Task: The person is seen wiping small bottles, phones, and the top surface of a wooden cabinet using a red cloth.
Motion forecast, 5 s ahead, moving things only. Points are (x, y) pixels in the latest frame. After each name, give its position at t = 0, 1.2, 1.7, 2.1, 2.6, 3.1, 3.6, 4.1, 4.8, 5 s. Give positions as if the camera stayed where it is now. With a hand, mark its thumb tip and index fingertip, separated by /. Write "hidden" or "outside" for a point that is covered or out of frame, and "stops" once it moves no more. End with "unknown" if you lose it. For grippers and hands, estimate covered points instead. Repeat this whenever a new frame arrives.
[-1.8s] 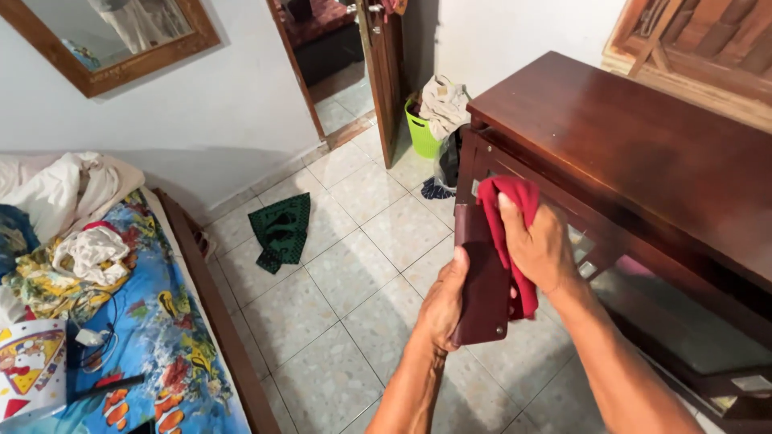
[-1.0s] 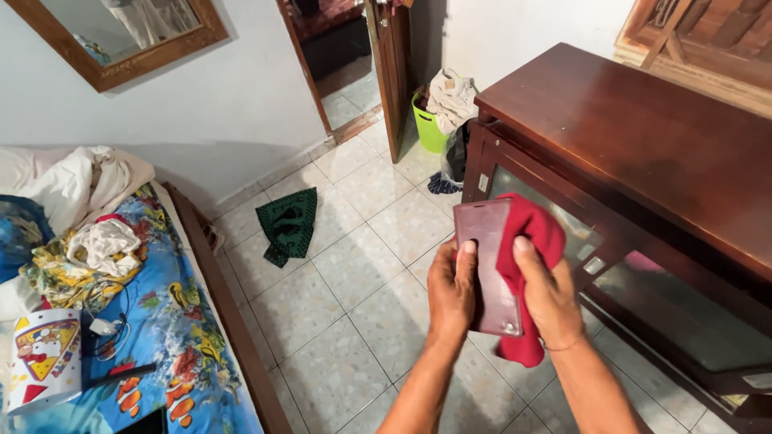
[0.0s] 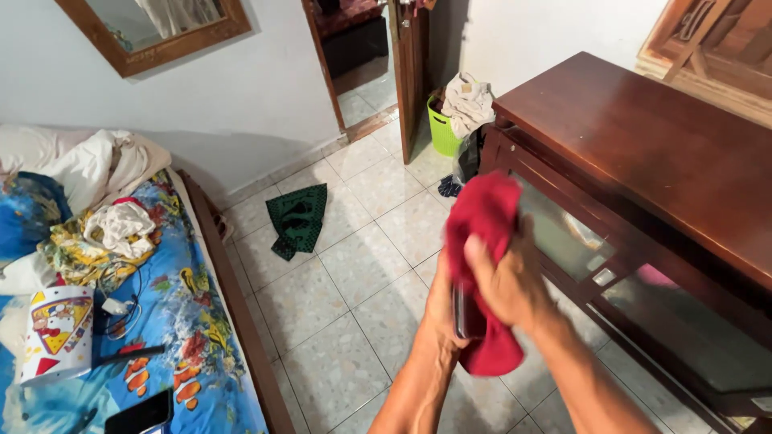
red cloth: (482, 235) (536, 252) (439, 284) (467, 237) (474, 253) (460, 263) (500, 256) (567, 239) (469, 244) (483, 211)
phone in maroon flip case: (466, 295) (464, 270) (454, 229) (451, 274) (445, 266) (445, 243) (445, 218) (445, 238) (452, 205) (488, 284)
left hand: (455, 246)/(483, 235) (434, 237)/(491, 242) (427, 227)/(476, 221) (433, 229)/(459, 219) (437, 223)/(463, 212) (434, 219)/(455, 232) (414, 218)/(425, 214) (396, 217)/(457, 206) (430, 226)/(480, 218) (461, 221)/(498, 214)
right hand: (465, 253)/(464, 223) (538, 214)/(539, 211) (443, 325)/(441, 281) (464, 252)/(475, 214) (474, 255)/(478, 220) (475, 274)/(471, 245) (483, 253)/(484, 244) (549, 231)/(545, 228) (438, 318)/(444, 256) (472, 204)/(485, 170)

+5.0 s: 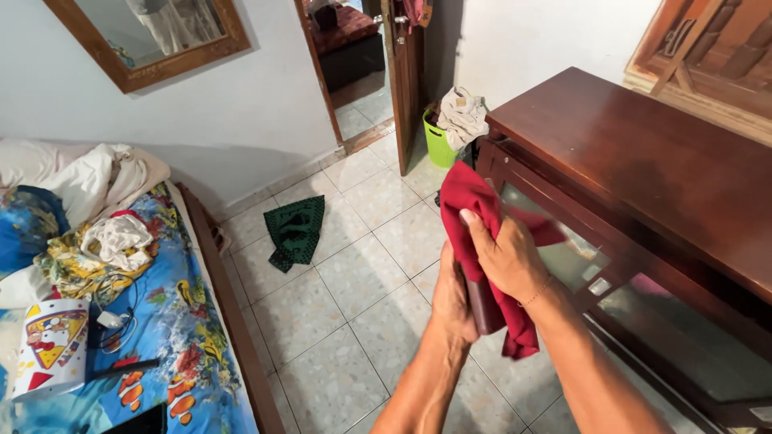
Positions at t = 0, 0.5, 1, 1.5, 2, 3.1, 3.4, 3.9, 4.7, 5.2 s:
red cloth: (473, 223) (453, 230) (443, 237) (467, 229) (488, 240) (555, 235) (477, 264) (466, 286) (479, 230) (495, 242)
phone in maroon flip case: (480, 295) (466, 308) (464, 314) (467, 316) (486, 329) (518, 293) (463, 208) (454, 218) (472, 307) (485, 310)
left hand: (453, 234)/(489, 226) (444, 243)/(468, 244) (444, 256)/(452, 243) (449, 254)/(472, 255) (490, 268)/(511, 272) (481, 275)/(535, 277) (434, 249)/(478, 240) (431, 248)/(472, 241) (454, 261)/(484, 253) (465, 269)/(496, 270)
right hand: (462, 217)/(474, 183) (445, 232)/(449, 230) (442, 235)/(441, 223) (463, 239)/(465, 220) (481, 246)/(481, 225) (536, 217)/(532, 209) (450, 315)/(475, 254) (443, 318)/(462, 252) (476, 215)/(513, 169) (499, 209)/(521, 168)

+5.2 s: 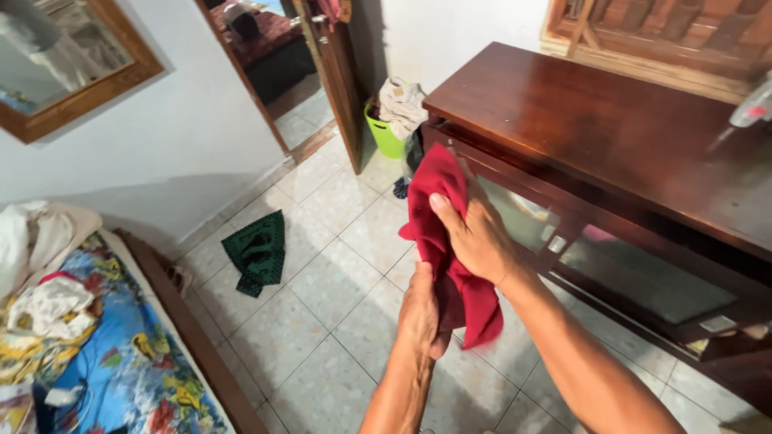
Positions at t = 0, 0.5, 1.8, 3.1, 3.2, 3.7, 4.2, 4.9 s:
red cloth: (440, 229) (441, 220) (407, 294) (428, 246) (444, 241) (473, 233) (391, 300) (391, 295)
phone in maroon flip case: (448, 295) (424, 253) (375, 221) (426, 296) (428, 290) (436, 276) (374, 224) (359, 229)
left hand: (420, 259)/(452, 254) (411, 240)/(447, 239) (368, 225)/(375, 206) (410, 244)/(435, 244) (416, 249)/(437, 241) (426, 251)/(450, 251) (340, 229)/(390, 211) (330, 226)/(384, 219)
right hand: (436, 196)/(450, 151) (437, 206)/(438, 184) (407, 282)/(413, 230) (406, 213)/(401, 193) (423, 213)/(421, 189) (438, 201)/(437, 197) (393, 334)/(369, 279) (390, 289)/(381, 242)

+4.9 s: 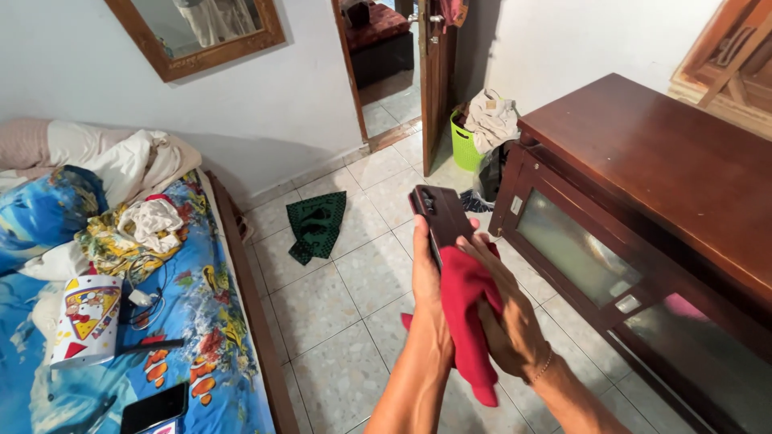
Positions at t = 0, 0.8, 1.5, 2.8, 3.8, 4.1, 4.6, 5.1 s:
red cloth: (466, 301) (513, 291) (514, 281) (466, 281) (459, 276) (450, 287) (461, 282) (515, 295)
phone in maroon flip case: (445, 229) (466, 235) (483, 232) hidden hidden (442, 218) (461, 215) (535, 224)
left hand: (418, 219)/(472, 227) (497, 246)/(463, 217) (478, 248)/(483, 230) (462, 265)/(468, 245) (448, 253)/(467, 259) (445, 254)/(460, 241) (460, 262)/(478, 248) (510, 241)/(550, 241)
right hand: (467, 296)/(468, 248) (509, 295)/(519, 273) (517, 269)/(524, 248) (462, 270)/(459, 215) (458, 273)/(463, 218) (455, 292)/(462, 247) (465, 290)/(484, 233) (511, 308)/(526, 261)

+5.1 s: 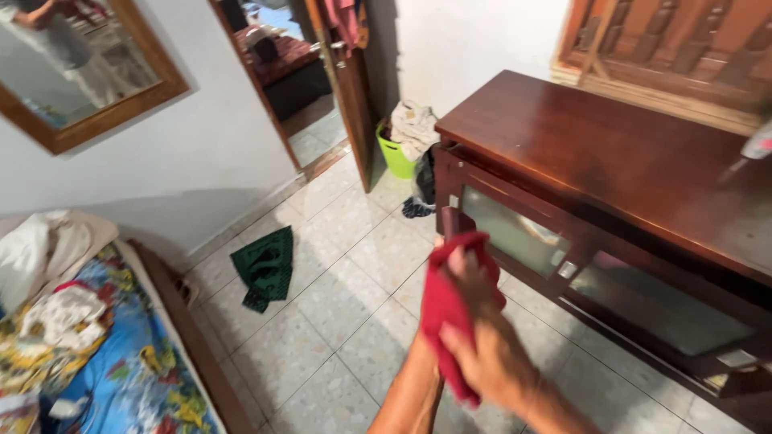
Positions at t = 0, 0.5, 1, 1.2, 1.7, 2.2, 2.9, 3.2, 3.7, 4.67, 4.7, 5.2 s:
red cloth: (449, 301) (507, 307) (531, 287) (563, 312) (618, 300) (609, 295) (558, 270) (550, 313) (532, 296) (720, 328) (717, 323) (697, 217)
phone in maroon flip case: (457, 225) (517, 235) (537, 318) (545, 349) (594, 333) (572, 306) (536, 314) (524, 316) (578, 290) (696, 231) (696, 227) (700, 136)
left hand: (439, 248)/(474, 238) (500, 249)/(543, 245) (521, 278)/(558, 274) (532, 285)/(572, 291) (601, 315)/(595, 307) (543, 282)/(558, 271) (521, 276)/(549, 292) (516, 289)/(537, 291) (522, 272)/(544, 267) (691, 223)/(665, 197) (694, 220)/(668, 194) (685, 165)/(682, 148)
right hand: (447, 316)/(452, 266) (505, 320)/(519, 274) (517, 290)/(546, 246) (544, 261)/(554, 234) (600, 240)/(609, 234) (604, 266)/(585, 261) (578, 283)/(566, 251) (555, 298)/(544, 267) (532, 292)/(525, 258) (704, 274)/(702, 286) (703, 269)/(703, 283) (706, 179)/(697, 187)

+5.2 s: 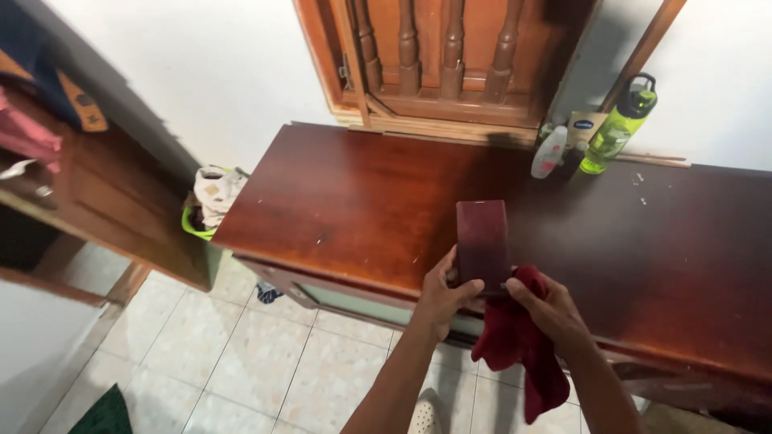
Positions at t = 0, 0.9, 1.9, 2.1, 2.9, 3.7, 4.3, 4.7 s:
red cloth: (519, 338) (509, 246) (474, 266) (429, 269) outside outside outside outside
phone in maroon flip case: (484, 247) (500, 173) (494, 172) hidden hidden hidden hidden hidden
left hand: (484, 283)/(476, 244) (494, 209)/(478, 187) (463, 239)/(456, 239) (408, 241)/(400, 242) outside outside outside outside
right hand: (511, 283)/(507, 286) (509, 202)/(510, 208) (479, 221)/(489, 219) (419, 236)/(416, 235) outside outside outside outside

